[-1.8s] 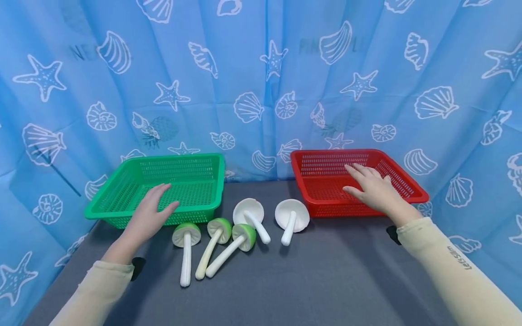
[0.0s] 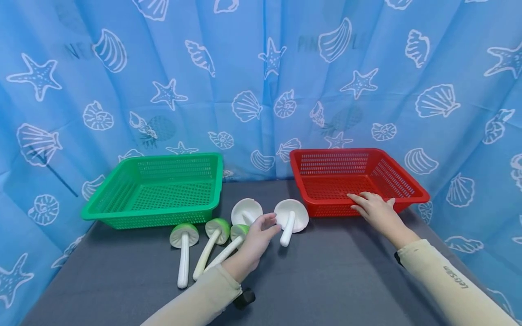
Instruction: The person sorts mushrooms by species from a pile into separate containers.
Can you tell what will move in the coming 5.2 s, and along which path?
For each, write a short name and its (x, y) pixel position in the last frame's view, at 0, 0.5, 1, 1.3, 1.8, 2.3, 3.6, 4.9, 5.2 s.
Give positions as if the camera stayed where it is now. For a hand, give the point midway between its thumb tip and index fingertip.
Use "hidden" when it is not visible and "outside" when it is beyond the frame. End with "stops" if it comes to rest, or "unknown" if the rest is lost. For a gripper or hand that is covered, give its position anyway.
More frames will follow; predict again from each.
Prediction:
red-capped mushroom with white stem: (290, 219) (290, 219) (291, 219) (293, 218) (286, 214) (278, 198) (308, 168) (320, 161) (317, 163)
left hand: (284, 219) (288, 222) (291, 224) (297, 226) (292, 222) (285, 208) (316, 176) (325, 166) (324, 169)

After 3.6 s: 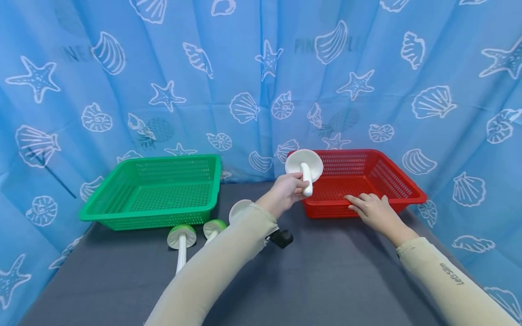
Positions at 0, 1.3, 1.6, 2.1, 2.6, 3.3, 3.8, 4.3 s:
red-capped mushroom with white stem: (305, 168) (318, 162) (315, 164) (322, 176) stops
left hand: (313, 176) (323, 167) (322, 170) (320, 170) (311, 170) (283, 187) (263, 200) (249, 209)

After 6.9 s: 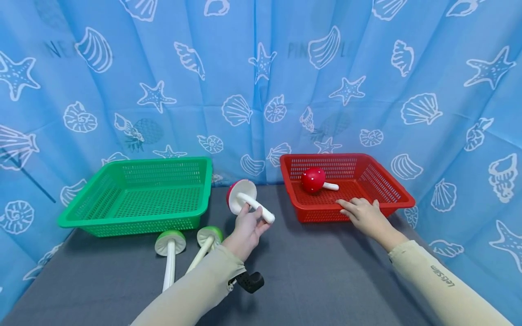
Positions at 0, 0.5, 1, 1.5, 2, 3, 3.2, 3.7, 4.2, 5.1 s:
red-capped mushroom with white stem: (246, 200) (255, 187) (273, 172) (296, 167) (306, 172) (317, 200) (309, 197) stops
left hand: (260, 205) (269, 191) (287, 176) (309, 171) (319, 175) (318, 180) (304, 176) (277, 171) (233, 182) (185, 192)
right hand: (344, 208) (344, 209) (345, 208) (344, 208) (345, 209) (345, 209) (345, 210) (345, 201) (331, 190) (303, 191)

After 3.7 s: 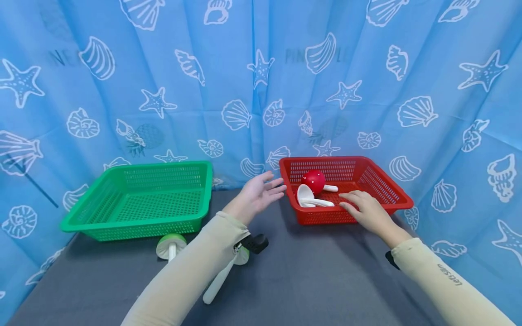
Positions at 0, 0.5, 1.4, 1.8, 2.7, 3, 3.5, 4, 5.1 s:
green-capped mushroom with long stem: (229, 264) (229, 264) (229, 264) (229, 264) (229, 264) (229, 264) (229, 264) (229, 264) (241, 243)
left hand: (276, 173) (233, 184) (186, 195) (174, 199) (158, 220) stops
right hand: (344, 202) (330, 191) (302, 193) (291, 200) (268, 229) (258, 242) (245, 255) (237, 262) (247, 243)

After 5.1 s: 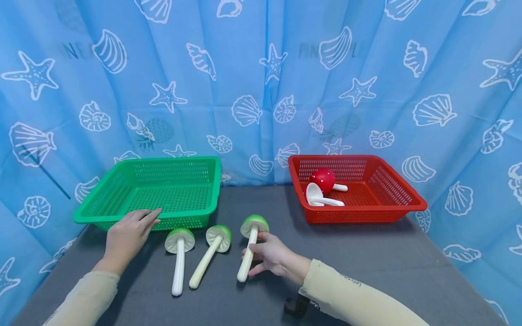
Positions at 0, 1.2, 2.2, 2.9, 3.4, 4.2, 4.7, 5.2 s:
green-capped mushroom with long stem: (252, 242) (226, 187) (204, 169) (196, 175) (192, 186) (199, 193) stops
right hand: (255, 241) (230, 184) (209, 167) (202, 173) (201, 182) (222, 185) (231, 205) (231, 230)

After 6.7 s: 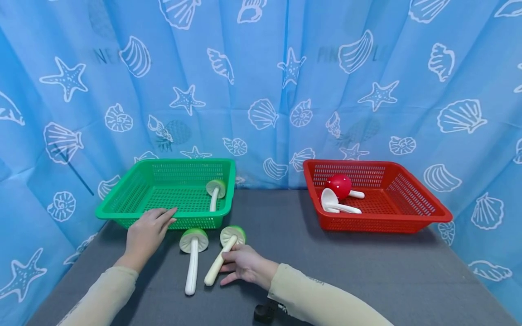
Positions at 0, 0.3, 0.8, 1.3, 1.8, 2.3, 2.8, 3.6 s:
green-capped mushroom with long stem: (226, 251) (232, 243) (244, 232) (243, 217) (235, 203) (225, 188) (219, 177) (205, 178)
right hand: (227, 254) (233, 245) (245, 232) (246, 218) (238, 202) (230, 188) (223, 177) (208, 179)

